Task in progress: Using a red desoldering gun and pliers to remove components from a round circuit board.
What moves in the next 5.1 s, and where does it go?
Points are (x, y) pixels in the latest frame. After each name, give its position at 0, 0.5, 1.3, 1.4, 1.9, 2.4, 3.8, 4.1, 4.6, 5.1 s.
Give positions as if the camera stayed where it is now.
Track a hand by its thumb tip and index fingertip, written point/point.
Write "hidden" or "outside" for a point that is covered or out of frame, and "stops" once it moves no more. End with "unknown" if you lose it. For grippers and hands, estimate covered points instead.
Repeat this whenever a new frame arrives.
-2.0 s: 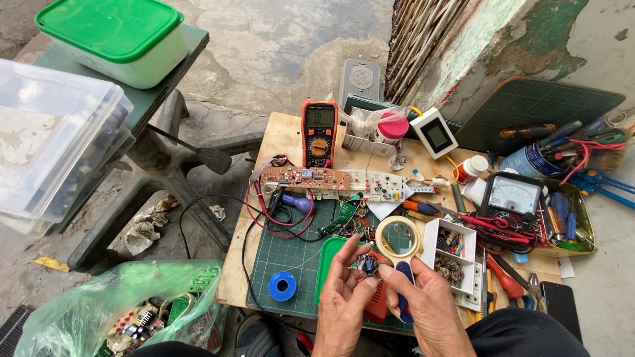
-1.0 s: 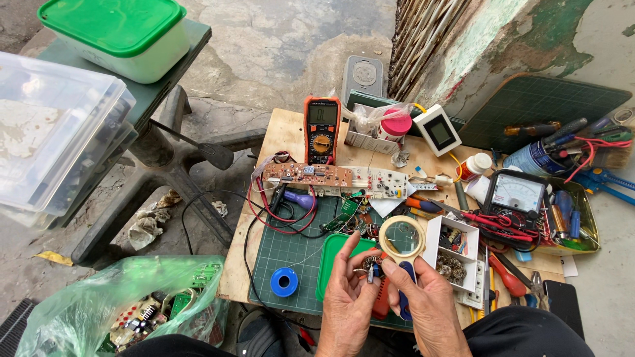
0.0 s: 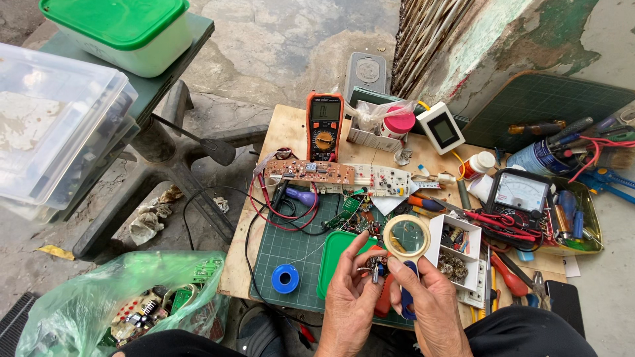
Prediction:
small round circuit board: (378, 267) (378, 267) (372, 262) (372, 259) (368, 256) (369, 262) (381, 259) stops
left hand: (380, 277)/(368, 238) (382, 282)/(375, 244) (376, 276)/(368, 245) (374, 275)/(359, 245) (369, 268)/(373, 251) (363, 265)/(370, 256) (381, 280)/(383, 273) (379, 280)/(379, 277) stops
right hand: (390, 267)/(386, 259) (389, 266)/(386, 265) (383, 269)/(385, 272) (383, 269)/(384, 270) (380, 272)/(381, 274) (385, 270)/(382, 266) (390, 270)/(394, 280) stops

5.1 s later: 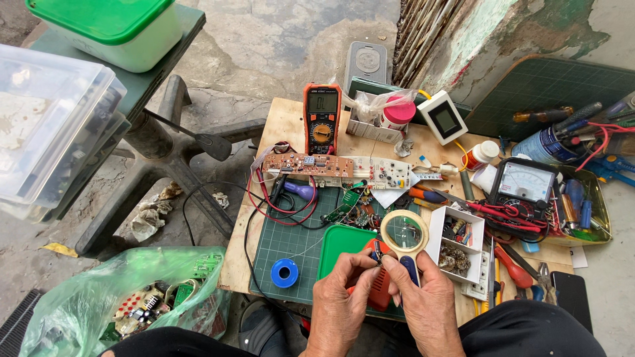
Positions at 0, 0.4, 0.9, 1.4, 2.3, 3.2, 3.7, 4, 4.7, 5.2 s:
small round circuit board: (377, 255) (377, 254) (374, 250) (365, 254) (368, 252) (364, 253) (364, 253) (363, 253) (373, 251) (387, 262)
cream magnifying glass with blue handle: (407, 251) (410, 250) (406, 250) (376, 273) (378, 272) (373, 274) (372, 274) (372, 274) (417, 245) (423, 245)
left hand: (375, 275)/(375, 273) (379, 274)/(372, 254) (373, 266)/(371, 252) (371, 263)/(365, 248) (367, 259)/(365, 248) (362, 257)/(359, 248) (362, 256)/(359, 247) (362, 256)/(359, 247) (374, 265)/(364, 241) (378, 271)/(379, 253)
right hand: (385, 264)/(390, 273) (389, 263)/(390, 262) (407, 256)/(392, 270) (386, 276)/(375, 287) (388, 276)/(376, 287) (384, 277)/(371, 292) (382, 276)/(371, 291) (383, 275)/(370, 292) (405, 259)/(404, 255) (403, 259)/(399, 252)

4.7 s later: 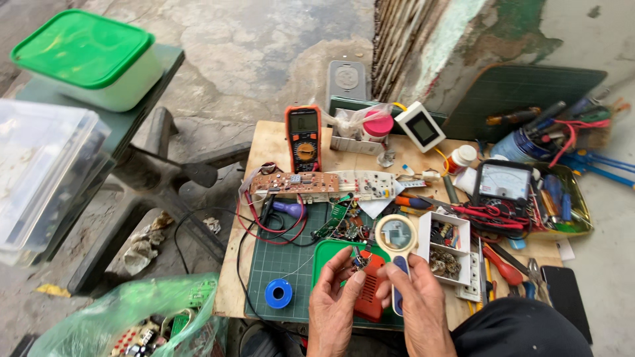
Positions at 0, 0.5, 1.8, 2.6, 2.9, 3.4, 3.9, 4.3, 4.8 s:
small round circuit board: (358, 264) (372, 272) (346, 244) (372, 240) stops
cream magnifying glass with blue handle: (398, 253) (396, 253) (554, 208) stops
left hand: (359, 277)/(350, 254) (365, 282)/(365, 264) (334, 258)/(334, 244) (362, 254)/(361, 243) (368, 261)/(364, 244) (365, 258)/(348, 234) (366, 257)/(363, 241) stops
right hand: (390, 268)/(389, 264) (386, 269)/(382, 262) (542, 213)/(555, 214) (383, 256)/(371, 236) (381, 252)/(368, 239) (387, 247)/(372, 239) (384, 247)/(363, 241) (385, 248)/(373, 234) (380, 258)/(375, 237)

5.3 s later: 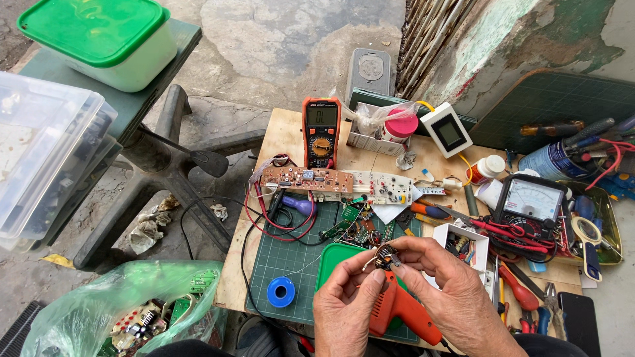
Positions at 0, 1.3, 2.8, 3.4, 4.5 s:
left hand: (381, 278)/(377, 257) (372, 273)/(376, 261) (372, 276)/(376, 269) (367, 278)/(375, 268) (372, 275)/(371, 265)
right hand: (398, 276)/(391, 252) (390, 282)/(383, 254) (393, 284)/(380, 260) stops

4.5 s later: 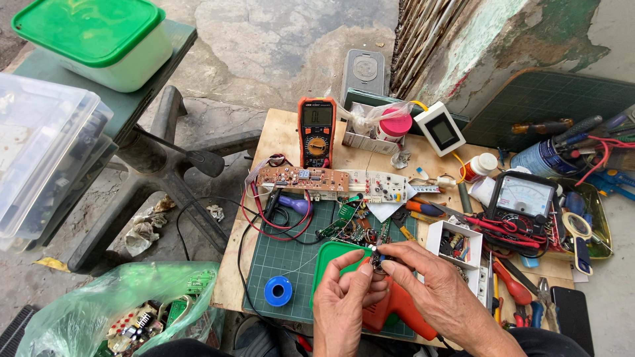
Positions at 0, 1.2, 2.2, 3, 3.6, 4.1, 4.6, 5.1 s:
small round circuit board: (378, 261) (390, 271) (395, 269) (388, 262) (388, 265) (388, 266) (376, 274) (318, 257)
left hand: (367, 270)/(367, 260) (379, 279)/(380, 273) (381, 283)/(381, 265) (380, 282)/(369, 257) (368, 272)/(378, 261) (370, 270)/(374, 266) (368, 287)/(365, 270) (312, 270)/(315, 256)
right hand: (387, 272)/(374, 256) (390, 260)/(383, 270) (395, 254)/(391, 277) (399, 260)/(386, 251) (401, 262)/(384, 248) (398, 265)/(382, 250) (392, 268)/(378, 254) outside

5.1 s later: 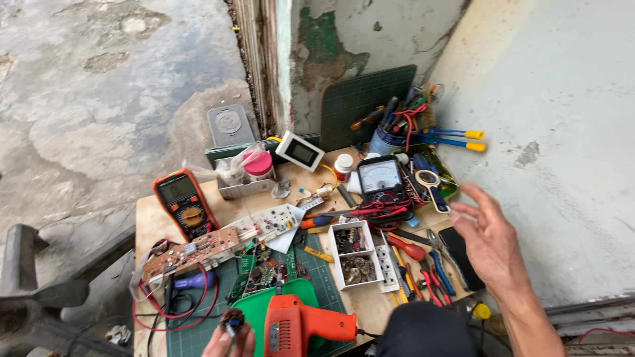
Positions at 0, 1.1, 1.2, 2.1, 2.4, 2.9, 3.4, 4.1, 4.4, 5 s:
small round circuit board: (232, 320) (231, 305) (236, 302) (256, 300) (259, 302) (256, 305) (254, 308) (231, 316) (194, 335) (245, 334)
red-handled pliers: (429, 286) (429, 286) (428, 287) (437, 255) (435, 226) (436, 214) (427, 219) stops
orange-handled cutting pliers: (434, 275) (434, 275) (434, 275) (434, 275) (434, 275) (434, 275) (434, 275) (440, 295) (419, 262) (231, 310)
left hand: (229, 337)/(231, 320) (229, 320)/(231, 309) (234, 317)/(234, 309) (252, 318)/(252, 312) (254, 319)/(255, 313) (251, 322)/(251, 316) (250, 323)/(250, 318) (227, 336)/(227, 325) outside/(189, 349) (234, 339)/(224, 322)
right hand: (456, 219)/(457, 193) (440, 285)/(438, 281) (436, 303)/(432, 303) (444, 264)/(446, 259) (438, 226)/(450, 214) (433, 211)/(450, 197) (427, 218)/(429, 216) (417, 280)/(431, 277) (406, 241)/(410, 238) (228, 293)/(237, 296)

